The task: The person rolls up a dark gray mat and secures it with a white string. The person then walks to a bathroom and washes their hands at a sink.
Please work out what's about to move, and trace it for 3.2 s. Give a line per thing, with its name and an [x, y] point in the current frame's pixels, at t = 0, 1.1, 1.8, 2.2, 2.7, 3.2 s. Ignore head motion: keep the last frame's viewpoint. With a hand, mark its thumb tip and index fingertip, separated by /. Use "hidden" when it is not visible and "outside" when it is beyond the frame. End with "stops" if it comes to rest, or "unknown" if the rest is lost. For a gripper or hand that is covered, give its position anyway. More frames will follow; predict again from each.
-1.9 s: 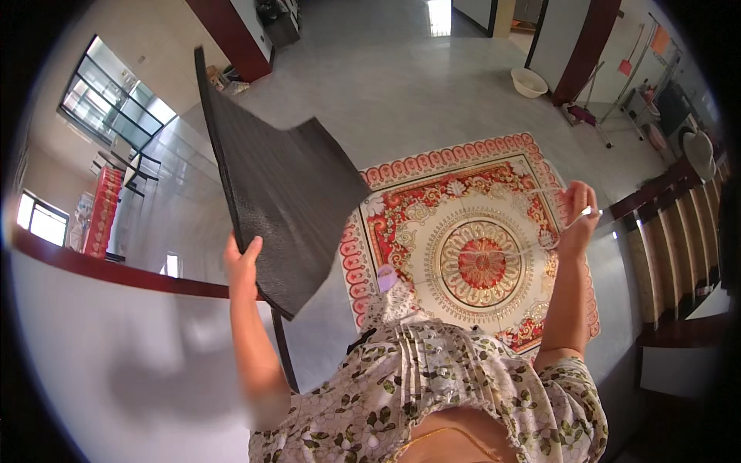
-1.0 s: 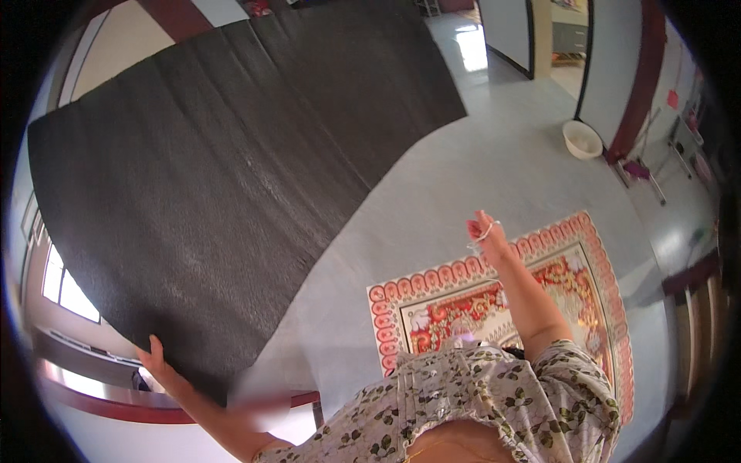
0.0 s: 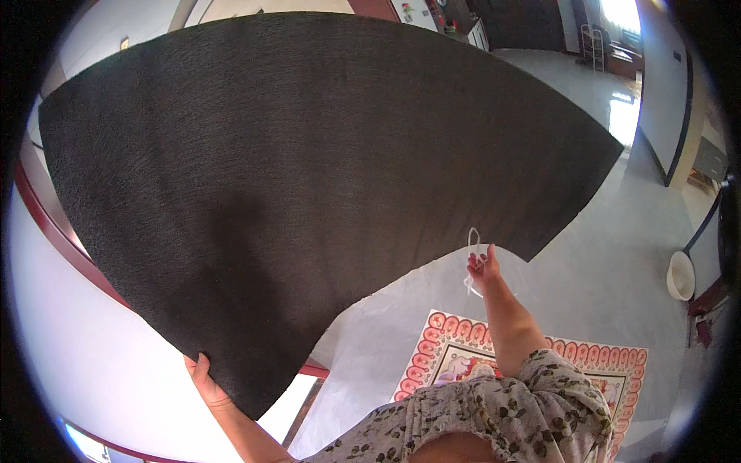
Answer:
dark gray foam mat: [313, 168] [319, 149] [377, 165] [470, 133] [462, 154] [485, 136]
white string: [474, 257] [468, 258] [508, 252] [518, 232] [529, 209] [539, 188]
left hand: [204, 353]/[197, 330] [135, 333]/[134, 313] [219, 335]/[205, 320] [413, 241]/[395, 221] [485, 228]/[477, 204] [506, 192]/[504, 173]
right hand: [492, 243]/[478, 252] [489, 246]/[464, 250] [552, 190]/[533, 180] [528, 191]/[516, 181] [502, 208]/[499, 211] [511, 172]/[516, 181]

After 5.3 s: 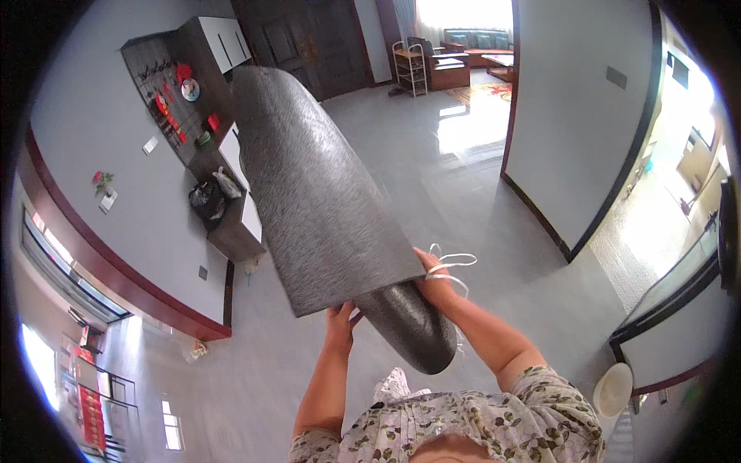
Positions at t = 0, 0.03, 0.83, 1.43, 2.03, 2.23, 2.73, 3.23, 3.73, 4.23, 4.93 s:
dark gray foam mat: [333, 214] [329, 214] [318, 140] [294, 159] [321, 103] [302, 113] [283, 115] [278, 111] [310, 117] [358, 121] [338, 105]
white string: [448, 269] [444, 263] [412, 160] [362, 139] [336, 128] [339, 113] [332, 104] [331, 94] [340, 107] [396, 106] [364, 102]
left hand: [350, 296]/[345, 286] [346, 290]/[342, 281] [336, 174]/[337, 177] [311, 174]/[306, 182] [298, 151]/[288, 156] [312, 141]/[303, 143] [316, 139]/[309, 142] [299, 133]/[295, 135] [314, 133]/[315, 134] [334, 133]/[331, 139] [330, 112]/[323, 118]
right hand: [417, 277]/[414, 249] [413, 271]/[408, 245] [389, 165]/[383, 148] [348, 151]/[337, 139] [332, 108]/[331, 110] [322, 114]/[323, 118] [320, 113]/[314, 108] [318, 98]/[318, 96] [328, 117]/[326, 111] [383, 104]/[389, 110] [354, 111]/[354, 103]

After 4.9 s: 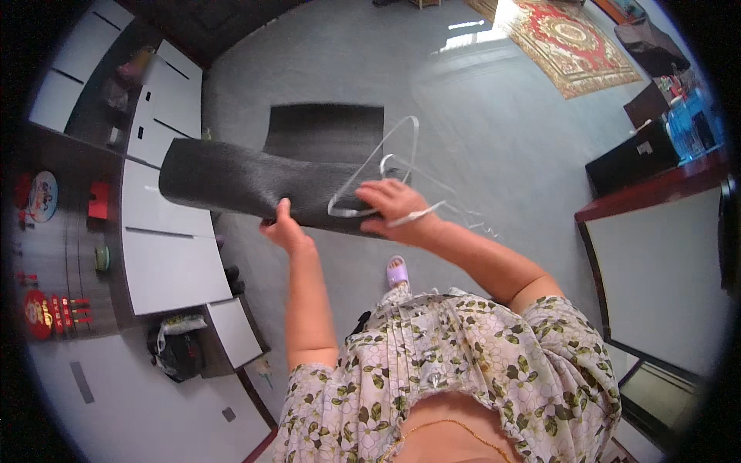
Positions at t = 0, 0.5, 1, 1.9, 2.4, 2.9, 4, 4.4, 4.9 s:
dark gray foam mat: [301, 179] [330, 90] [353, 48] [347, 39] [343, 25] [369, 9] outside outside [462, 35]
white string: [394, 185] [396, 104] [405, 26] [419, 39] [387, 23] [402, 13] outside [491, 3] [477, 45]
left hand: [283, 200]/[269, 210] [354, 96]/[334, 101] [328, 89]/[337, 94] [343, 57]/[364, 56] [323, 37]/[344, 34] [361, 19]/[382, 19] outside outside [439, 33]/[445, 42]
right hand: [368, 230]/[362, 193] [383, 128]/[382, 104] [393, 33]/[384, 39] [382, 50]/[375, 36] [378, 23]/[366, 44] [387, 8]/[387, 24] outside outside/[483, 4] [456, 36]/[463, 43]

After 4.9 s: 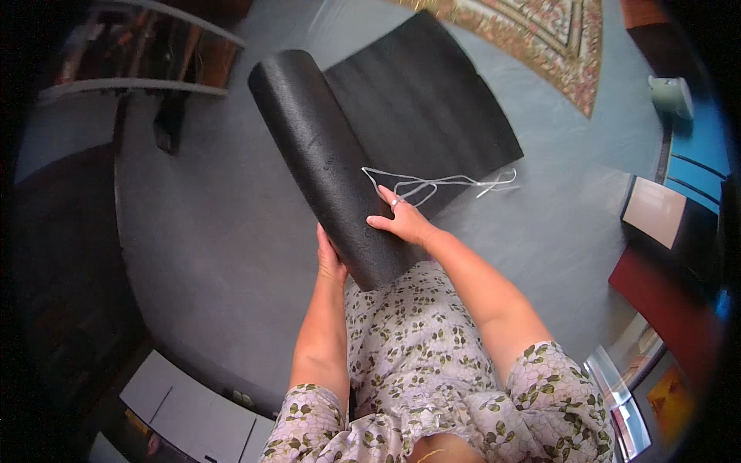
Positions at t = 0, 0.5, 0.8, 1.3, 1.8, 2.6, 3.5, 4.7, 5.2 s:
dark gray foam mat: [359, 150] [363, 171] [367, 169] [378, 162] [376, 163] [365, 208] [363, 225] [371, 218] [362, 214]
white string: [428, 185] [416, 202] [423, 201] [440, 208] [441, 196] [458, 181] [454, 218] [454, 208] [450, 196]
left hand: [319, 221]/[344, 213] [366, 235]/[352, 236] [386, 227]/[355, 243] [408, 216]/[381, 219] [368, 203]/[388, 174] [361, 260]/[371, 225] [364, 281]/[370, 242] [364, 250]/[362, 223] [372, 261]/[373, 227]
right hand: [371, 223]/[384, 187] [385, 227]/[387, 207] [399, 221]/[401, 210] [411, 243]/[430, 211] [428, 230]/[428, 204] [453, 180]/[451, 183] [435, 243]/[438, 244] [423, 232]/[432, 213] [410, 186]/[420, 188]

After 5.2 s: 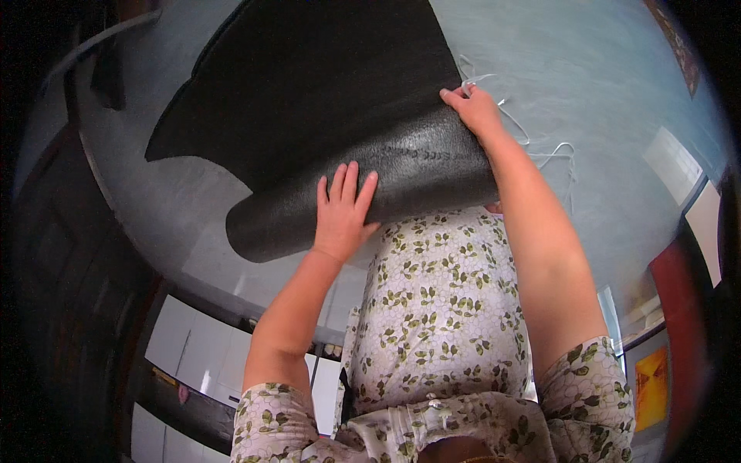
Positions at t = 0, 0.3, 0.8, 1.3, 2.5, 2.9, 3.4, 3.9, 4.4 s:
dark gray foam mat: [353, 145] [346, 128] [325, 110] [323, 74] [392, 80] [375, 85] [368, 87] [371, 91] [371, 94]
white string: [509, 118] [558, 79] [484, 55] [522, 87] [276, 84] [350, 64] [388, 67] [429, 94] [414, 101]
left hand: [373, 226]/[373, 174] [334, 161]/[336, 98] [347, 193]/[329, 133] [268, 103]/[256, 49] [345, 119]/[336, 95] [355, 123]/[342, 86] [330, 90]/[336, 94] [344, 95]/[339, 93] [353, 116]/[343, 111]
right hand: [441, 93]/[456, 97] [526, 85]/[528, 80] [439, 88]/[458, 65] [429, 65]/[448, 36] [302, 142]/[274, 130] [371, 99]/[368, 90] [490, 108]/[494, 100] [539, 157]/[531, 146] [396, 4]/[429, 15]

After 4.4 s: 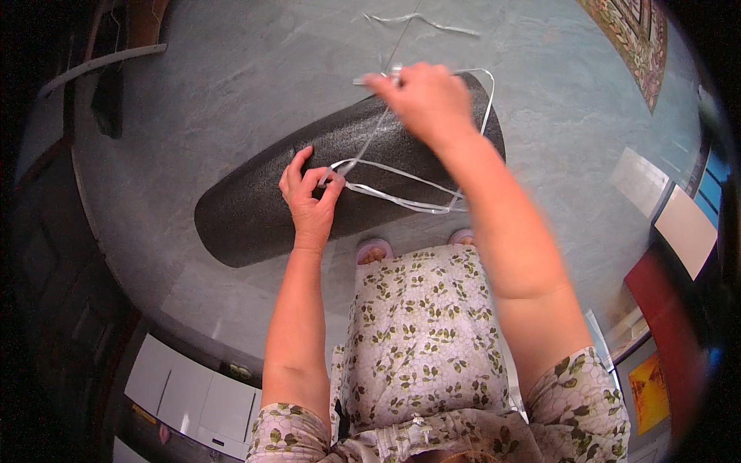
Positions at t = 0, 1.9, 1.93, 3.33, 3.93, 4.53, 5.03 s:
dark gray foam mat: [353, 162] [352, 162] [352, 162] [363, 148] [419, 170] [454, 185] [366, 188]
white string: [388, 168] [562, 131] [551, 151] [325, 171] [246, 165] [301, 78] [323, 168]
left hand: [339, 181]/[331, 177] [331, 174]/[334, 170] [332, 171]/[336, 168] [313, 98]/[305, 106] [249, 192]/[259, 170] [283, 141]/[301, 144] [318, 195]/[318, 205]
right hand: [372, 87]/[400, 92] [636, 96]/[628, 81] [581, 96]/[573, 82] [379, 208]/[376, 208] [428, 167]/[427, 152] [486, 119]/[480, 97] [440, 187]/[438, 183]

